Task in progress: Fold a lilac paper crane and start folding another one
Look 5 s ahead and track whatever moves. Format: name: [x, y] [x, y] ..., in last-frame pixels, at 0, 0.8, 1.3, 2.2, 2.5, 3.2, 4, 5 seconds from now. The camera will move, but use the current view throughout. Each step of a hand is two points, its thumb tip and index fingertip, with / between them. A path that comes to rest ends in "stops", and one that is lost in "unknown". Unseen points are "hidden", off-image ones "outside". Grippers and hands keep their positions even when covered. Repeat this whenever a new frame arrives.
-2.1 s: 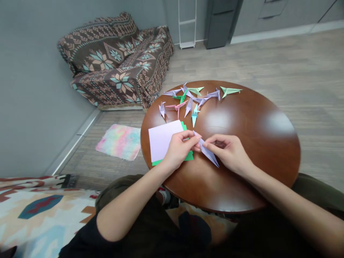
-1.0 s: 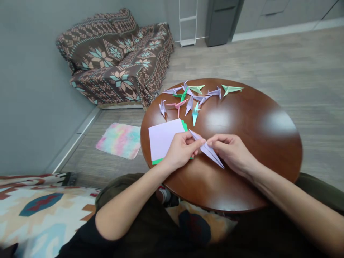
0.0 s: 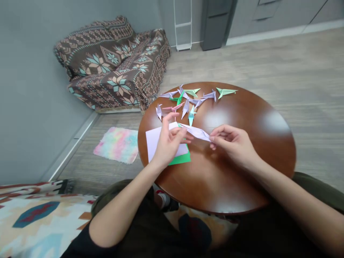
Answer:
lilac paper crane: [197, 133] [197, 138] [198, 141] [198, 141] [198, 133] [195, 133] [197, 134] [195, 137]
left hand: [191, 130]/[183, 118] [201, 144]/[196, 143] [200, 142]/[196, 142] [197, 143]/[199, 142] [194, 137]/[187, 132] [200, 138]/[194, 141] [203, 141]/[197, 143] [199, 136]/[197, 144]
right hand: [208, 139]/[212, 139] [200, 148]/[204, 146] [202, 149]/[207, 147] [201, 147]/[206, 154] [204, 142]/[206, 149] [204, 141]/[203, 139] [204, 140]/[205, 142] [204, 144]/[200, 148]

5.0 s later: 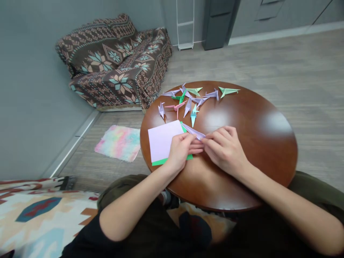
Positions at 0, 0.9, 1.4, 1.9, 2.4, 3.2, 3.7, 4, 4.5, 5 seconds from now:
lilac paper crane: [198, 135] [199, 135] [206, 145] [209, 147] [205, 145] [204, 145] [203, 152] stops
left hand: [201, 134]/[200, 141] [208, 141]/[191, 121] [206, 145]/[198, 146] [211, 150]/[207, 145] [213, 142]/[203, 143] [209, 139]/[200, 134] [211, 142]/[207, 145] [214, 144]/[209, 147] [215, 142]/[208, 144] [216, 146]/[208, 147]
right hand: [206, 142]/[202, 146] [204, 142]/[207, 144] [211, 149]/[214, 148] [208, 147]/[213, 141] [204, 139]/[218, 132] [204, 138]/[213, 134] [206, 139]/[208, 140] [206, 142]/[212, 142] [204, 143]/[209, 142] [205, 144]/[209, 144]

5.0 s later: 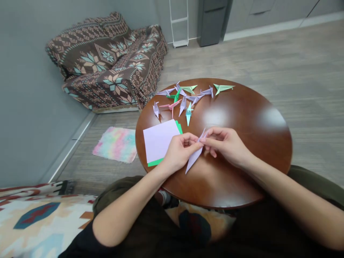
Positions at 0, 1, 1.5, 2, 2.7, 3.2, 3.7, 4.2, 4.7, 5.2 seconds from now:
lilac paper crane: [196, 153] [196, 153] [196, 156] [194, 156] [195, 156] [196, 151] [197, 146] [194, 146] [199, 147] [193, 149]
left hand: [209, 145]/[203, 146] [208, 143]/[201, 145] [209, 146]/[203, 146] [206, 140]/[202, 146] [208, 140]/[203, 143] [204, 140]/[203, 143] [197, 146]/[199, 149] [198, 146]/[199, 148] [200, 145]/[201, 148] [205, 141]/[200, 141]
right hand: [199, 144]/[204, 142] [198, 142]/[204, 145] [202, 136]/[204, 139] [201, 143]/[204, 141] [200, 139]/[204, 140] [204, 134]/[204, 141] [203, 145]/[202, 149] [205, 145]/[203, 144] [203, 144]/[206, 142] [199, 142]/[202, 144]

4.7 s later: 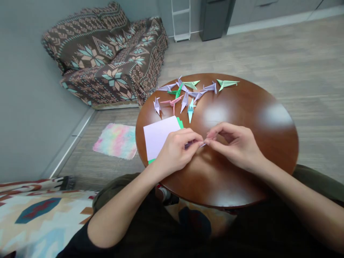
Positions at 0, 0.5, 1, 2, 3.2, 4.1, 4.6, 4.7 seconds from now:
lilac paper crane: [202, 145] [196, 148] [199, 154] [204, 154] [201, 135] [203, 150] stops
left hand: [203, 143]/[204, 146] [208, 139]/[203, 139] [209, 141]/[204, 140] [211, 140]/[204, 145] [199, 132]/[200, 140] [209, 137]/[198, 142] [205, 135]/[200, 139] [206, 136]/[201, 139]
right hand: [206, 142]/[209, 140] [202, 140]/[205, 142] [203, 139]/[208, 141] [202, 144]/[206, 145] [202, 143]/[197, 142] [197, 146]/[204, 144] [199, 143]/[197, 133] [200, 143]/[196, 131]

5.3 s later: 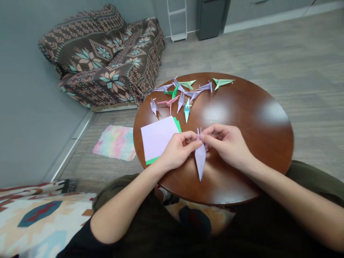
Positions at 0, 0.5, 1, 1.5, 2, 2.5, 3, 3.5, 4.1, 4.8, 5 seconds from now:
lilac paper crane: [200, 154] [193, 149] [197, 143] [199, 141] [200, 146] [194, 152] stops
left hand: [210, 143]/[202, 147] [198, 139]/[198, 142] [202, 145]/[204, 148] [208, 144]/[208, 149] [212, 147]/[210, 152] [203, 139]/[206, 147] [199, 139]/[200, 144] [199, 140]/[201, 145] [205, 139]/[200, 145] stops
right hand: [196, 140]/[201, 140] [195, 141]/[200, 139] [199, 144]/[206, 145] [203, 135]/[202, 138] [202, 132]/[210, 141] [199, 136]/[203, 138] [198, 137]/[203, 139] [199, 142]/[203, 142] [199, 146]/[202, 142] [202, 133]/[203, 140] [196, 137]/[201, 138]

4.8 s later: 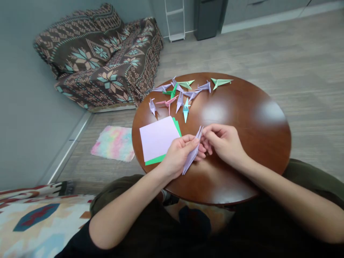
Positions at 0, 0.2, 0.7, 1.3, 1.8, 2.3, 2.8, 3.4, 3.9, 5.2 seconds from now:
lilac paper crane: [193, 152] [192, 153] [197, 151] [191, 146] [193, 145] [198, 145] [198, 142] [199, 141] [199, 139] [196, 142]
left hand: [205, 139]/[201, 146] [206, 138]/[201, 146] [207, 141]/[201, 147] [198, 140]/[192, 127] [191, 146]/[199, 137] [200, 147]/[199, 138] [205, 149]/[196, 139] [206, 147]/[198, 137] [200, 137]/[196, 139] [200, 138]/[192, 139]
right hand: [201, 133]/[202, 140] [196, 137]/[200, 138] [205, 122]/[205, 129] [202, 135]/[196, 135] [200, 144]/[196, 146] [202, 142]/[199, 144] [202, 145]/[200, 142] [203, 139]/[203, 142] [201, 139]/[199, 138] [201, 139]/[195, 139]

